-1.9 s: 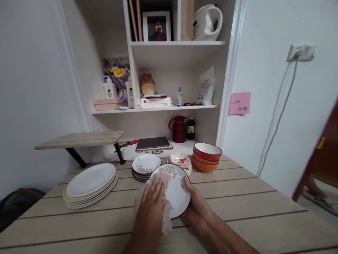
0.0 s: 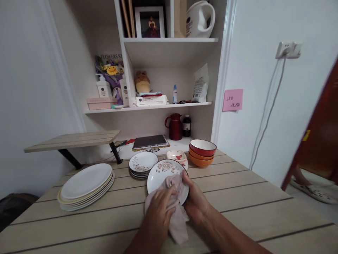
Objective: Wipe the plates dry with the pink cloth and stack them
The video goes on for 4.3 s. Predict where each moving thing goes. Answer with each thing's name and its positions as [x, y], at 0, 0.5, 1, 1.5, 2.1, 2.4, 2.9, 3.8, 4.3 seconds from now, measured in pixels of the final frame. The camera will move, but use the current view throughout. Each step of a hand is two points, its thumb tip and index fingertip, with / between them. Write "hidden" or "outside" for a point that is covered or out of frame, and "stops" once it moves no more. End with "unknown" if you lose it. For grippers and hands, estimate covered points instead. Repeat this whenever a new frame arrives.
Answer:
white floral plate with dark rim: [168, 184] [165, 189] [162, 194] [156, 203] [159, 199] [161, 196] [155, 206] [168, 189] [157, 201]
pink cloth: [172, 205] [171, 213] [154, 197] [166, 208] [168, 214] [153, 208] [155, 206] [155, 212] [154, 208]
left hand: [170, 208]/[176, 189] [174, 212]/[184, 196] [159, 198]/[158, 182] [160, 200]/[165, 181] [166, 205]/[171, 185] [152, 197]/[154, 183] [156, 197]/[160, 180] [158, 202]/[162, 188] [152, 195]/[156, 182]
right hand: [182, 171]/[169, 179] [178, 175]/[166, 185] [175, 177]/[164, 180] [170, 183]/[157, 187] [173, 180]/[159, 184] [174, 179]/[162, 183] [169, 184]/[156, 188] [179, 174]/[166, 179] [170, 182]/[159, 186]

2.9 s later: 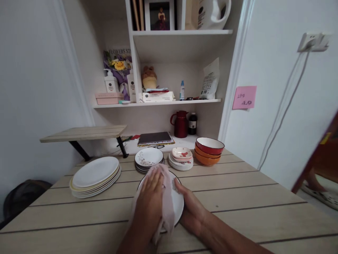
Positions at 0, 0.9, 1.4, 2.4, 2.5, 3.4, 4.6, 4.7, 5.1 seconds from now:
white floral plate with dark rim: [160, 200] [173, 184] [162, 195] [171, 184] [166, 190] [171, 186] [173, 181] [178, 176] [162, 201]
pink cloth: [160, 200] [159, 205] [159, 201] [170, 213] [170, 212] [164, 202] [165, 211] [165, 208] [158, 202]
left hand: [161, 191]/[165, 176] [162, 196]/[167, 183] [156, 189]/[162, 177] [171, 201]/[179, 189] [168, 196]/[175, 183] [161, 191]/[165, 178] [175, 202]/[180, 188] [171, 198]/[175, 185] [166, 194]/[168, 179]
right hand: [174, 179]/[161, 183] [184, 170]/[171, 174] [176, 177]/[164, 181] [183, 171]/[170, 175] [178, 175]/[166, 180] [183, 171]/[168, 175] [186, 168]/[171, 172] [189, 165]/[176, 168] [174, 179]/[162, 182]

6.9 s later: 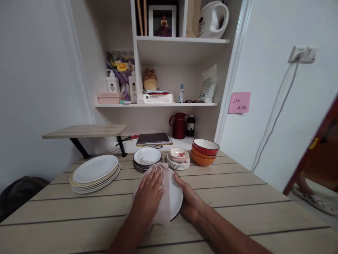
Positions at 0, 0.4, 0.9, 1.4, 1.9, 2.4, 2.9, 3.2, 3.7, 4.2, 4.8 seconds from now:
white floral plate with dark rim: [161, 194] [171, 181] [173, 179] [166, 190] [161, 194] [168, 185] [172, 180] [162, 194] [170, 183] [169, 186] [165, 188]
pink cloth: [157, 197] [170, 211] [159, 207] [157, 200] [168, 205] [173, 211] [166, 205] [170, 214] [169, 211] [161, 207] [157, 201]
left hand: [162, 190]/[164, 175] [176, 205]/[182, 190] [165, 196]/[169, 186] [158, 188]/[161, 176] [167, 193]/[169, 177] [176, 205]/[181, 187] [168, 195]/[172, 182] [171, 196]/[177, 183] [173, 200]/[180, 187] [160, 190]/[164, 179] [158, 187]/[160, 176]
right hand: [174, 174]/[163, 178] [181, 169]/[169, 174] [183, 168]/[173, 171] [177, 172]/[166, 176] [173, 175]/[161, 181] [178, 171]/[167, 178] [182, 168]/[170, 172] [173, 175]/[162, 182] [180, 169]/[168, 175] [179, 169]/[168, 175] [177, 172]/[166, 176]

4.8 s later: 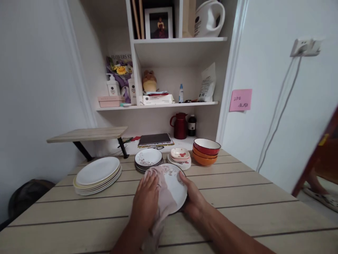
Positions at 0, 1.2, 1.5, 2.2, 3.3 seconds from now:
white floral plate with dark rim: [166, 189] [175, 176] [173, 178] [173, 182] [170, 187]
pink cloth: [158, 202] [167, 202] [169, 208] [158, 203] [148, 204]
left hand: [159, 188]/[161, 177] [171, 197]/[175, 185] [179, 207]/[186, 195] [160, 191]/[162, 180] [141, 182]/[137, 174]
right hand: [178, 173]/[167, 177] [189, 163]/[176, 164] [186, 166]/[174, 170] [182, 171]/[173, 173] [178, 173]/[170, 175]

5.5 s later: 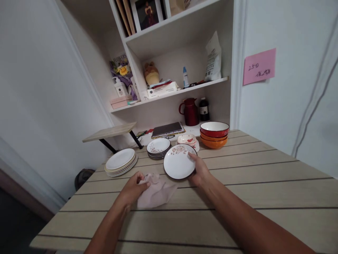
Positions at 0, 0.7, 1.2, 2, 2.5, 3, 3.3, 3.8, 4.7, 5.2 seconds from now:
white floral plate with dark rim: [180, 162] [179, 162] [178, 166] [175, 167] [173, 168] [169, 170] [168, 173] [166, 179] [168, 172] [164, 178]
pink cloth: [155, 192] [149, 179] [147, 175] [172, 170] [173, 171] [174, 173] [170, 181] [169, 176] [173, 171] [172, 177]
left hand: [148, 183]/[144, 184] [146, 174]/[150, 168] [142, 188]/[144, 176] [167, 167]/[164, 170] [162, 167]/[162, 165] [162, 195]/[176, 176] [162, 192]/[167, 187] [160, 176]/[159, 152] [183, 194]/[174, 166] [180, 200]/[179, 170]

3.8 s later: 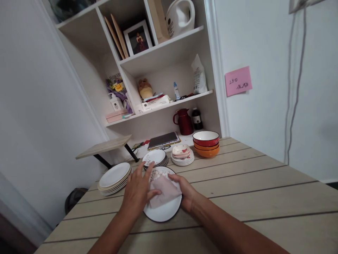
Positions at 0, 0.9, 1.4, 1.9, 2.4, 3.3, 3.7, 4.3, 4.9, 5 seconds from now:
white floral plate with dark rim: [162, 194] [164, 186] [160, 194] [157, 196] [159, 192] [161, 189] [161, 189] [161, 188] [162, 188] [159, 192]
pink cloth: [164, 190] [168, 185] [167, 192] [165, 191] [164, 194] [161, 198] [157, 177] [164, 184] [166, 194] [169, 192]
left hand: [156, 192]/[154, 166] [180, 210]/[169, 179] [177, 217]/[174, 184] [167, 209]/[169, 185] [167, 207]/[170, 199] [159, 213]/[165, 199] [155, 191]/[159, 176] [160, 196]/[166, 183] [167, 207]/[169, 194] [171, 206]/[171, 191]
right hand: [168, 177]/[159, 179] [172, 173]/[165, 176] [168, 173]/[158, 180] [167, 173]/[156, 181] [169, 170]/[156, 181] [171, 170]/[160, 176] [170, 171]/[160, 175] [169, 171]/[159, 178] [171, 170]/[160, 177] [169, 172]/[157, 179]

